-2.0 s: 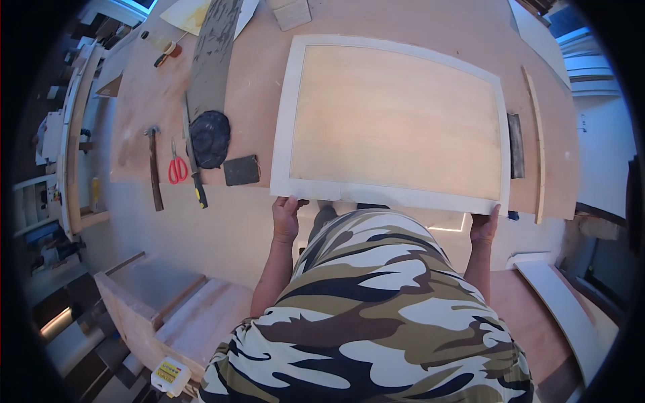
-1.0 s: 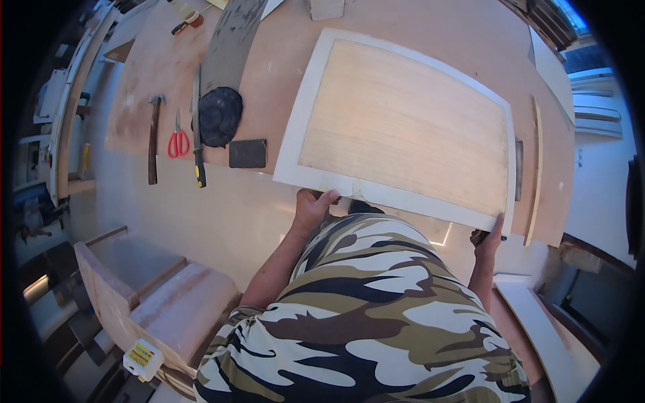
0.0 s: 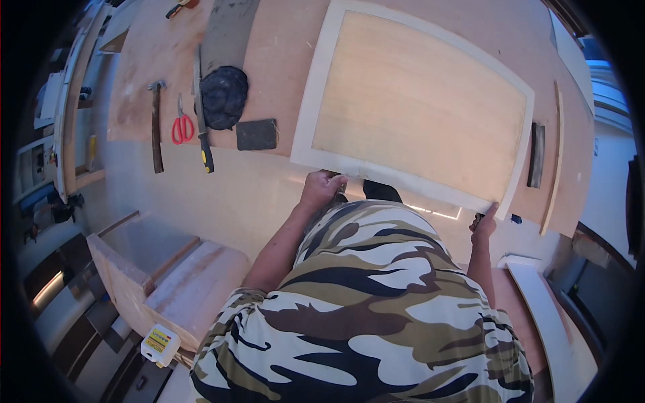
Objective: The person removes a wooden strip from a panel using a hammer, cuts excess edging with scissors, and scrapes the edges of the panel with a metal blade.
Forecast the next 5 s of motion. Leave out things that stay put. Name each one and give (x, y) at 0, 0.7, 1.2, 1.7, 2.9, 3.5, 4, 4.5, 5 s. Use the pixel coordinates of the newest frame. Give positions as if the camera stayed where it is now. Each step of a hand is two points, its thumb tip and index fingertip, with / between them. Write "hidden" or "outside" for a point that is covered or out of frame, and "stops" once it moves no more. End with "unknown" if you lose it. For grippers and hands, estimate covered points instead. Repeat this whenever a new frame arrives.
white-edged wooden panel: (420, 107) (419, 108) (419, 107) (413, 109) (418, 114) (418, 118) (414, 126) stops
long metal file with black and yellow handle: (200, 113) (200, 113) (200, 113) (200, 119) (246, 201) (294, 210) (294, 206) (302, 159) (300, 181)
left hand: (346, 177)/(342, 177) (346, 184)/(338, 167) (346, 188)/(345, 168) (217, 148)/(207, 153) (261, 227)/(250, 209) (293, 236)/(283, 218) (288, 229)/(282, 212) (299, 183)/(292, 163) (297, 204)/(292, 186)
right hand: (497, 201)/(480, 216) (499, 209)/(477, 216) (499, 214)/(486, 208) (404, 191)/(418, 164) (352, 145)/(360, 115) (373, 118)/(397, 96) stops

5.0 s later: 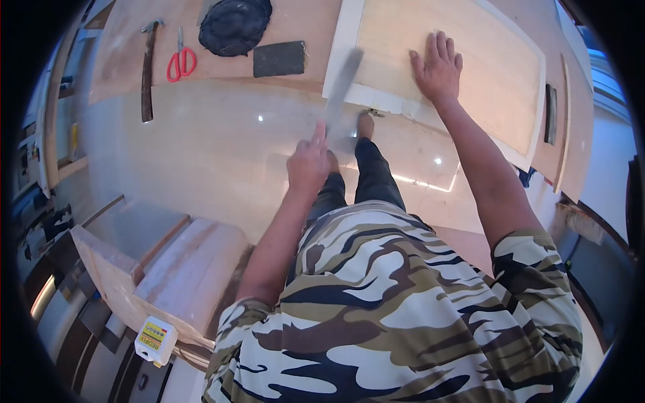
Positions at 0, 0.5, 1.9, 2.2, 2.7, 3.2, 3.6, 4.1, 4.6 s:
white-edged wooden panel: (446, 65) (448, 66) (441, 53) stops
long metal file with black and yellow handle: (329, 115) (316, 133) (327, 115) (348, 108) (331, 97) (333, 102) (330, 110) (320, 115) (337, 136)
left hand: (325, 141)/(320, 118) (314, 159)/(308, 136) (324, 136)/(317, 116) (341, 126)/(339, 104) (322, 117)/(319, 96) (327, 117)/(324, 95) (327, 126)/(322, 104) (315, 136)/(308, 116) (333, 156)/(321, 131)

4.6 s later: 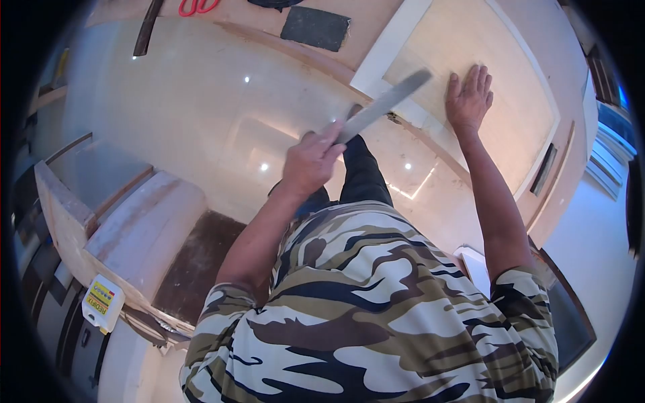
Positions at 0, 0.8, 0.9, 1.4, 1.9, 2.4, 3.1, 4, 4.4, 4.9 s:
white-edged wooden panel: (472, 86) (459, 90) (458, 90) (460, 89) (468, 85) stops
long metal file with black and yellow handle: (351, 129) (261, 159) (261, 160) (259, 177) (284, 148) (323, 119) (343, 99) (361, 98) (349, 97) (361, 98)
left hand: (342, 150)/(338, 120) (272, 173)/(255, 161) (272, 175)/(257, 163) (270, 186)/(259, 168) (287, 174)/(277, 151) (318, 144)/(318, 116) (338, 118)/(345, 90) (366, 108)/(374, 83) (350, 112)/(358, 87) (361, 111)/(369, 86)
right hand: (451, 76)/(477, 66) (355, 90)/(351, 73) (354, 90)/(351, 75) (363, 95)/(358, 84) (384, 89)/(394, 60) (422, 80)/(436, 58) (430, 81)/(446, 62) stops

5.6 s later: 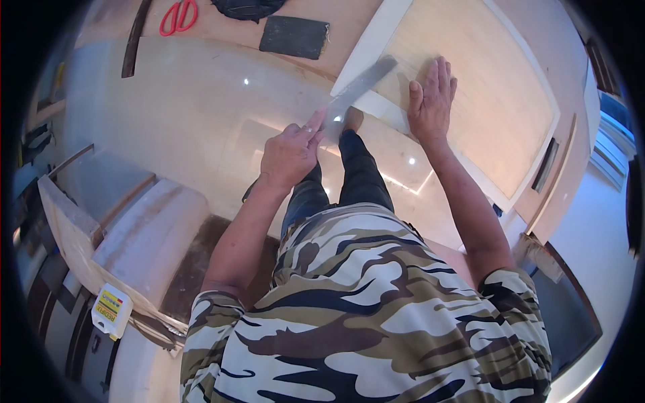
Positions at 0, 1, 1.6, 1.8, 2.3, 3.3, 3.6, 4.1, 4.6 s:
white-edged wooden panel: (465, 86) (464, 85) (464, 71) (469, 71) (470, 69) (464, 75) (457, 82) (470, 86) (469, 93)
long metal file with black and yellow handle: (324, 118) (272, 157) (313, 160) (327, 153) (334, 141) (288, 173) (275, 186) (290, 143) (300, 145)
left hand: (322, 134)/(326, 107) (284, 182)/(267, 148) (330, 143)/(320, 118) (343, 130)/(334, 108) (349, 124)/(348, 110) (297, 159)/(295, 153) (286, 199)/(273, 164) (296, 168)/(287, 151) (302, 156)/(285, 159)
right hand: (412, 82)/(435, 62) (374, 104)/(388, 62) (337, 102)/(335, 88) (337, 101)/(334, 86) (338, 99)/(335, 84) (349, 108)/(336, 95) (351, 111)/(343, 97) (421, 92)/(450, 78) (425, 93)/(449, 78)

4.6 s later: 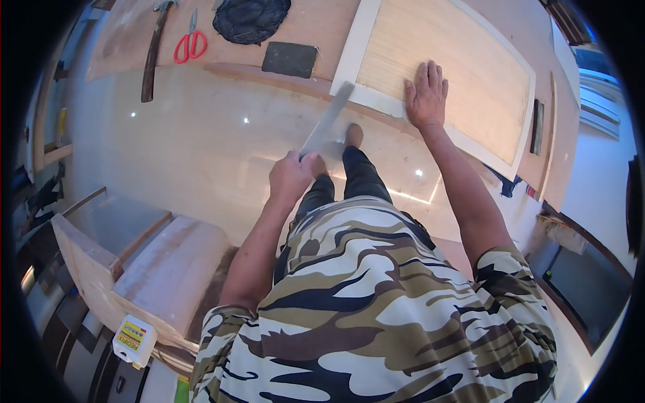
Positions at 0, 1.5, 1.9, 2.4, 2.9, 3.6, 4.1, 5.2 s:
long metal file with black and yellow handle: (310, 146) (330, 110) (328, 112) (346, 105) (323, 123) (326, 122) (330, 125) (334, 97)
left hand: (314, 154)/(299, 162) (340, 114)/(324, 121) (336, 116)/(322, 124) (351, 106)/(336, 114) (328, 130)/(313, 141) (331, 130)/(316, 141) (334, 126)/(318, 138) (339, 103)/(324, 115)

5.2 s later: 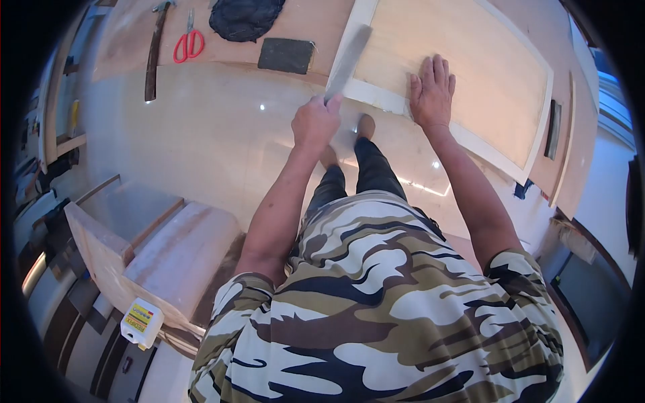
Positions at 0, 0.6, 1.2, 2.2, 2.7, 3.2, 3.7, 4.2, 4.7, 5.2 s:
white-edged wooden panel: (453, 74) (453, 70) (452, 72) (450, 75) (450, 72) (451, 66) (436, 62) stops
long metal file with black and yellow handle: (332, 93) (333, 111) (319, 124) (335, 108) (356, 107) (353, 127) (339, 165) (344, 118) (336, 155) (355, 127)
left hand: (337, 99)/(323, 111) (339, 112)/(324, 123) (324, 129)/(311, 142) (341, 114)/(326, 123) (362, 110)/(347, 117) (347, 150)/(338, 154) (326, 186)/(317, 192) (336, 142)/(329, 147) (326, 182)/(317, 187) (346, 147)/(337, 155)
right hand: (413, 76)/(430, 59) (414, 76)/(430, 59) (412, 77)/(430, 59) (413, 78)/(429, 60) (413, 76)/(429, 59) (380, 43)/(389, 22) (386, 88)/(392, 63) (369, 32)/(374, 10) (374, 92)/(392, 50) (387, 60)/(399, 18)

